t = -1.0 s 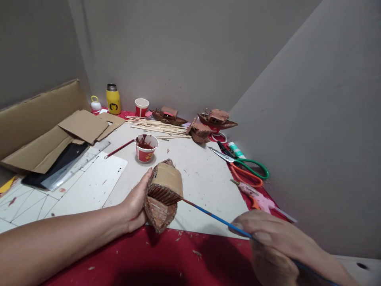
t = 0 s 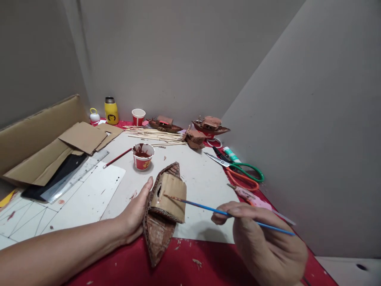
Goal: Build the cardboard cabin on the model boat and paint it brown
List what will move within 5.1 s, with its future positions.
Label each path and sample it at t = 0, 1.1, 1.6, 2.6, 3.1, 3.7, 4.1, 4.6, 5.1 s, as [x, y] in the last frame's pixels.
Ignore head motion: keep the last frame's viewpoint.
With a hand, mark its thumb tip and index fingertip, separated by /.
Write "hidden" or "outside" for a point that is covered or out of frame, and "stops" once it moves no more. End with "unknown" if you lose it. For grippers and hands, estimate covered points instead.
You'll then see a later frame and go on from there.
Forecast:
cardboard model boat: [165, 210] [164, 212] [164, 212] [164, 209] [164, 208] [157, 196] [156, 195] [159, 202] [162, 207]
thin blue paintbrush: [225, 214] [225, 198] [219, 206] [151, 142] [149, 151] [170, 140] [204, 174] [205, 182] [210, 181]
left hand: [155, 178]/[170, 185] [157, 180]/[172, 184] [156, 179]/[171, 185] [153, 178]/[170, 184] [152, 178]/[171, 185] [146, 174]/[169, 192] [147, 172]/[168, 190] [151, 175]/[171, 187] [154, 177]/[172, 186]
right hand: [238, 219]/[231, 215] [234, 202]/[231, 199] [233, 210]/[226, 204] [151, 141]/[150, 144] [146, 151]/[146, 155] [174, 138]/[173, 140] [223, 168]/[215, 169] [223, 181]/[215, 180] [226, 184]/[219, 182]

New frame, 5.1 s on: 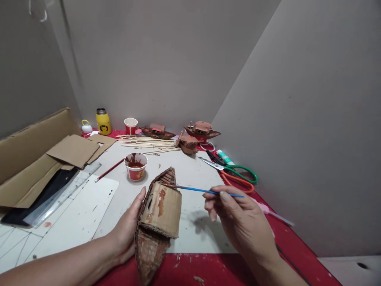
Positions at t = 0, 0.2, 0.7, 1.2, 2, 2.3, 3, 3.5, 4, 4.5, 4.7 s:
thin blue paintbrush: [204, 191] [195, 205] [197, 197] [197, 201] [209, 195] [201, 211] [204, 205] [203, 217] [204, 214] [209, 196] [205, 207]
right hand: [219, 193]/[213, 190] [212, 199]/[206, 200] [216, 197]/[209, 196] [217, 198]/[208, 198] [230, 194]/[221, 195] [221, 201]/[212, 205] [223, 201]/[214, 205] [220, 208]/[212, 209] [224, 207]/[217, 206] [228, 200]/[221, 197] [226, 206]/[217, 202]

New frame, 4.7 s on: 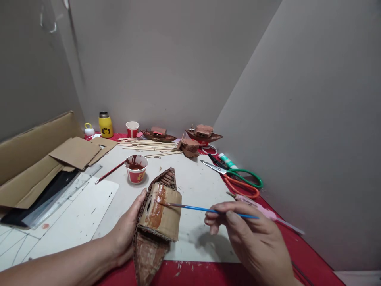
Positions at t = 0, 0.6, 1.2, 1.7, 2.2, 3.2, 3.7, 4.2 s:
cardboard model boat: [157, 223] [158, 226] [159, 227] [156, 223] [157, 225] [156, 225] [158, 227] [161, 230]
thin blue paintbrush: [206, 210] [209, 214] [215, 210] [223, 224] [222, 217] [222, 238] [211, 224] [210, 225]
right hand: [227, 208]/[218, 204] [229, 219]/[220, 213] [233, 219]/[224, 212] [239, 234]/[228, 225] [242, 233]/[232, 223] [246, 236]/[233, 231] [233, 218]/[218, 219] [235, 229]/[222, 225]

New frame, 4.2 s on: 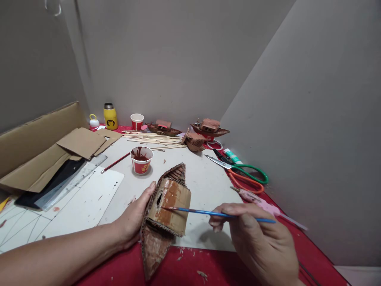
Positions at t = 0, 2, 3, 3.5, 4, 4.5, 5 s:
thin blue paintbrush: [217, 214] hidden [154, 140] [155, 141] [154, 141] [155, 144] [168, 141]
left hand: [156, 183]/[171, 190] [154, 186]/[164, 184] [157, 190]/[170, 190] [158, 192]/[172, 191] [159, 191]/[172, 197] [158, 191]/[173, 193] [155, 187]/[169, 187]

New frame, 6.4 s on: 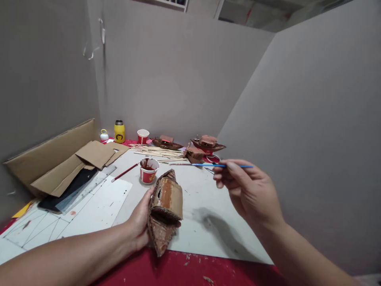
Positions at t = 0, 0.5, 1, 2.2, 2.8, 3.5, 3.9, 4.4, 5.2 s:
cardboard model boat: [164, 210] [165, 214] [167, 219] [167, 218] [169, 218] stops
thin blue paintbrush: [208, 165] [224, 195] [223, 197] [226, 205] [222, 222] [237, 216] [233, 226] [238, 229] [235, 231]
left hand: [155, 185]/[174, 199] [160, 189]/[179, 204] [163, 188]/[182, 208] [161, 190]/[181, 201] [163, 190]/[182, 202] [165, 190]/[184, 202] [166, 192]/[184, 202] [166, 193]/[183, 203] [164, 193]/[178, 203]
right hand: [224, 162]/[220, 164] [248, 195]/[237, 193] [246, 196]/[237, 197] [246, 204]/[237, 207] [243, 213]/[234, 218] [253, 223]/[247, 220] [247, 233]/[241, 226] [247, 239]/[240, 233] [247, 236]/[235, 231]

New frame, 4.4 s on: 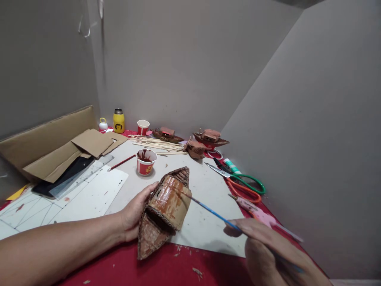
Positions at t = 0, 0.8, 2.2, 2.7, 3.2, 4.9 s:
thin blue paintbrush: [231, 225] [228, 227] [220, 239] [228, 243] [250, 214] [246, 170]
left hand: [160, 184]/[178, 196] [159, 185]/[173, 195] [163, 183]/[176, 188] [164, 185]/[173, 188] [160, 183]/[175, 193] [159, 179]/[173, 196]
right hand: [239, 235]/[233, 229] [239, 232]/[228, 227] [233, 242]/[227, 237] [239, 249]/[235, 245] [262, 220]/[262, 212] [250, 178]/[246, 168]

